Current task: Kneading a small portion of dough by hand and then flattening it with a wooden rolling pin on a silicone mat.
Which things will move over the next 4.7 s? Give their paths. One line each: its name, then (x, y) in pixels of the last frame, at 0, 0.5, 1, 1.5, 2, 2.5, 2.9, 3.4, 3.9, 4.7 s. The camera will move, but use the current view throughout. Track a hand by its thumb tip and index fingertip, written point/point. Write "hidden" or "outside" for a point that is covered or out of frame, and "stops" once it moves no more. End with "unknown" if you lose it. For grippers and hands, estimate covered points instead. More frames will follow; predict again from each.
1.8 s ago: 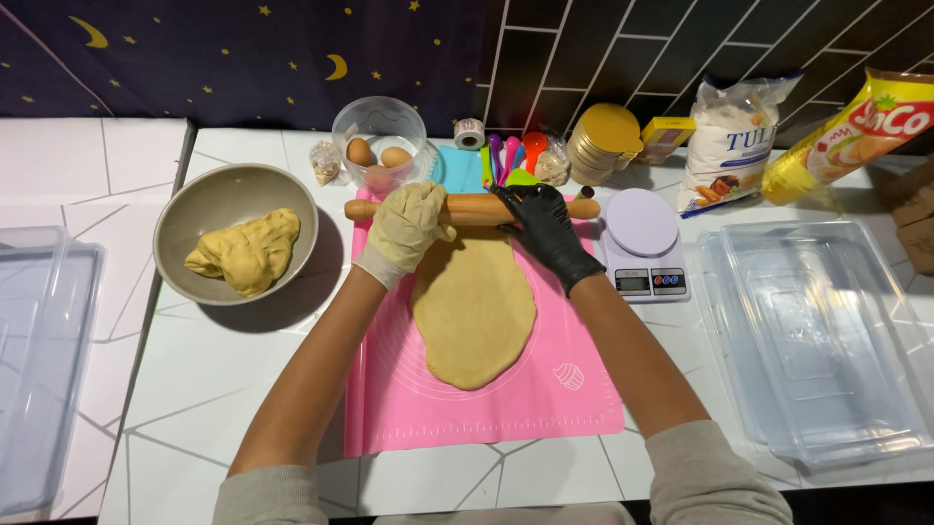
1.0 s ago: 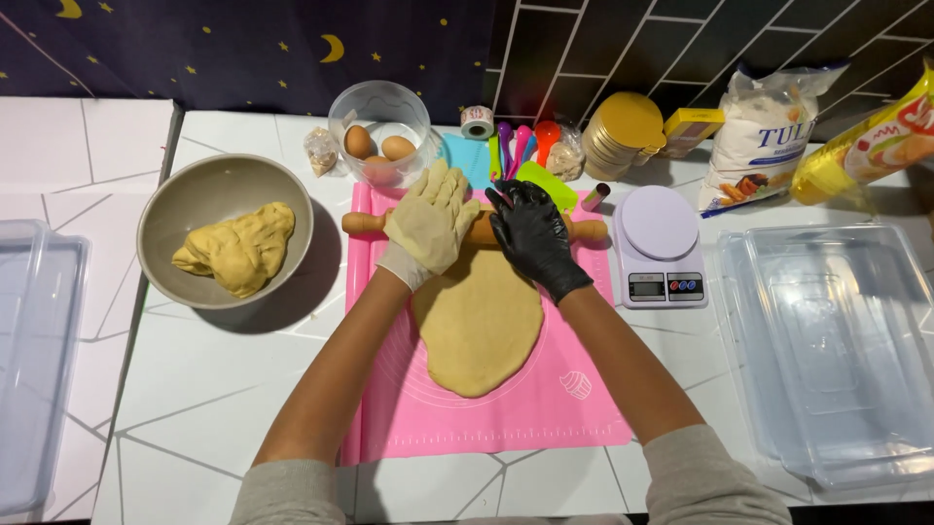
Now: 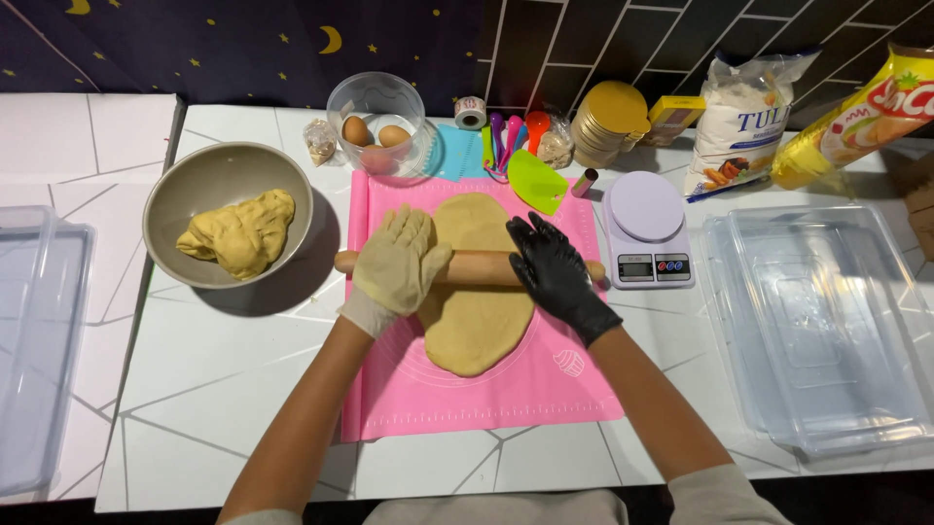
wooden rolling pin: (470, 267) (469, 324) (471, 326) (469, 372) (442, 339) (312, 302) (319, 299) (315, 311) stops
left hand: (445, 260)/(429, 223) (440, 341)/(430, 322) (455, 291)/(434, 244) (478, 388)/(449, 313) (427, 371)/(403, 327) (321, 322)/(299, 322) (322, 316)/(299, 298) (370, 281)/(415, 241) (348, 269)/(419, 218) (415, 266)/(461, 241)
right hand: (514, 261)/(509, 232) (529, 345)/(517, 315) (503, 289)/(512, 256) (510, 370)/(511, 327) (636, 345)/(624, 327) (598, 336)/(585, 326) (598, 333)/(584, 324) (440, 381)/(439, 366) (426, 377)/(428, 370) (438, 304)/(441, 297)

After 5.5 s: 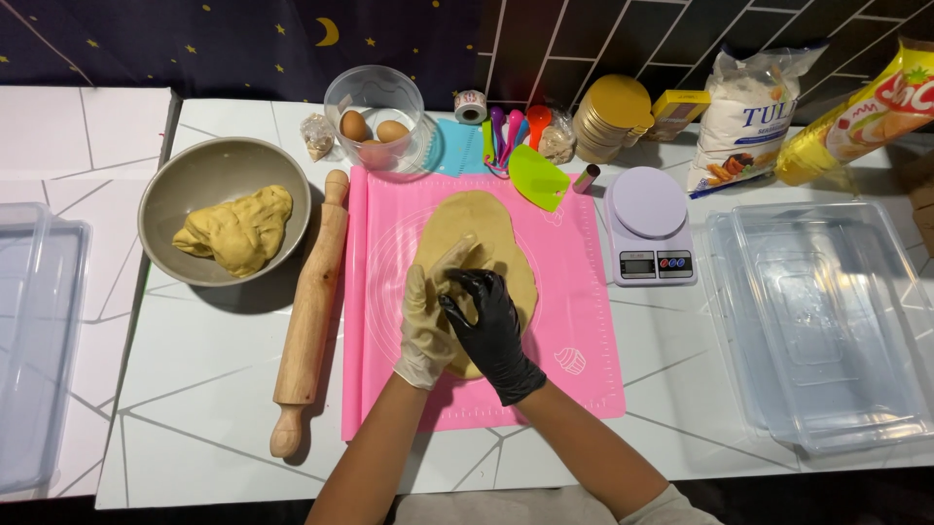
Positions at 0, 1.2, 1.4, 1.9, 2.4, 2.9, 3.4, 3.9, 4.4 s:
flattened oval sheet of dough: (477, 271) (477, 271) (477, 271) (477, 271) (471, 287) (466, 303) (466, 311) (457, 343) (473, 368)
left hand: (421, 321)/(422, 250) (406, 269)/(427, 224) (422, 282)/(428, 235) (387, 264)/(387, 298) (366, 289)/(377, 296) (392, 251)/(399, 221) (404, 236)/(395, 198) (405, 236)/(395, 198) (443, 381)/(445, 344)
right hand: (443, 294)/(448, 276) (453, 292)/(451, 276) (460, 290)/(457, 280) (465, 256)/(469, 247) (458, 217)/(465, 199) (467, 248)/(453, 222) (485, 270)/(470, 248) (517, 333)/(489, 316) (546, 378)/(504, 351)

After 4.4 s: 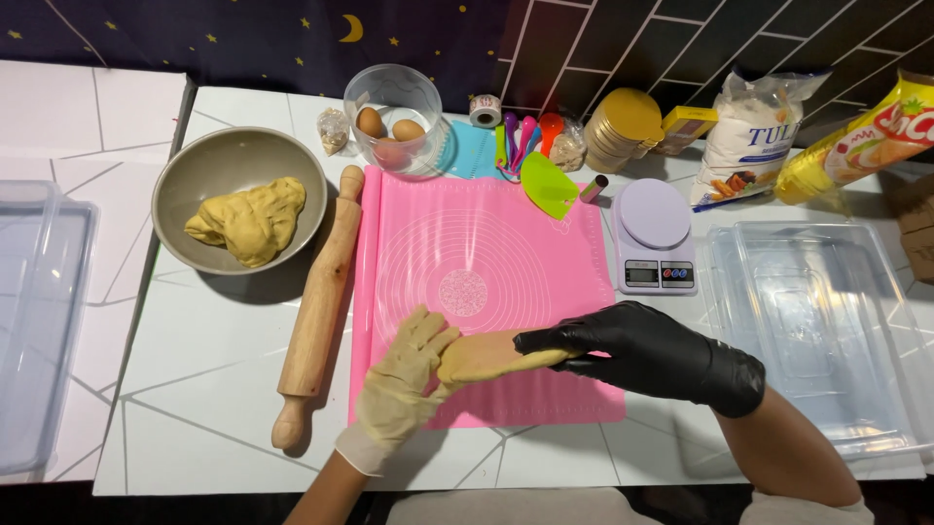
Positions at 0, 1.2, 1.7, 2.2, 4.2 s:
flattened oval sheet of dough: (493, 359) (488, 286) stops
left hand: (454, 374)/(458, 337) (426, 283)/(427, 259) (419, 265)/(407, 261) (381, 281)/(365, 262) (349, 321)/(293, 288)
right hand: (562, 371)/(523, 344) (560, 263)/(566, 245) (549, 271)/(558, 255) (594, 280)/(603, 272) (598, 343)/(598, 341)

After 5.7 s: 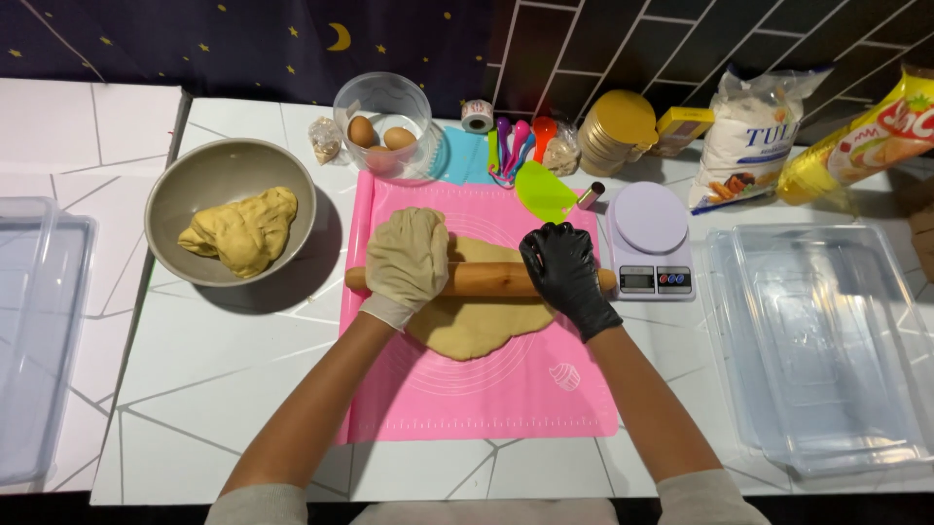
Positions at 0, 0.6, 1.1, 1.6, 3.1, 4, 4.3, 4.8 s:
wooden rolling pin: (480, 279) (480, 299) (475, 244) (476, 253) (469, 329) (471, 320) (469, 359) (465, 332)
left hand: (442, 232)/(436, 223) (450, 295)/(441, 284) (442, 196)/(421, 212) (435, 211)/(424, 222) (455, 311)/(436, 261) (465, 298)/(432, 244) (465, 363)/(434, 304) (455, 308)/(425, 254)
right hand: (518, 250)/(532, 253) (520, 289)/(530, 280) (507, 193)/(526, 215) (510, 215)/(527, 233) (497, 308)/(515, 260) (494, 293)/(511, 251) (498, 360)/(509, 311) (494, 299)/(498, 266)

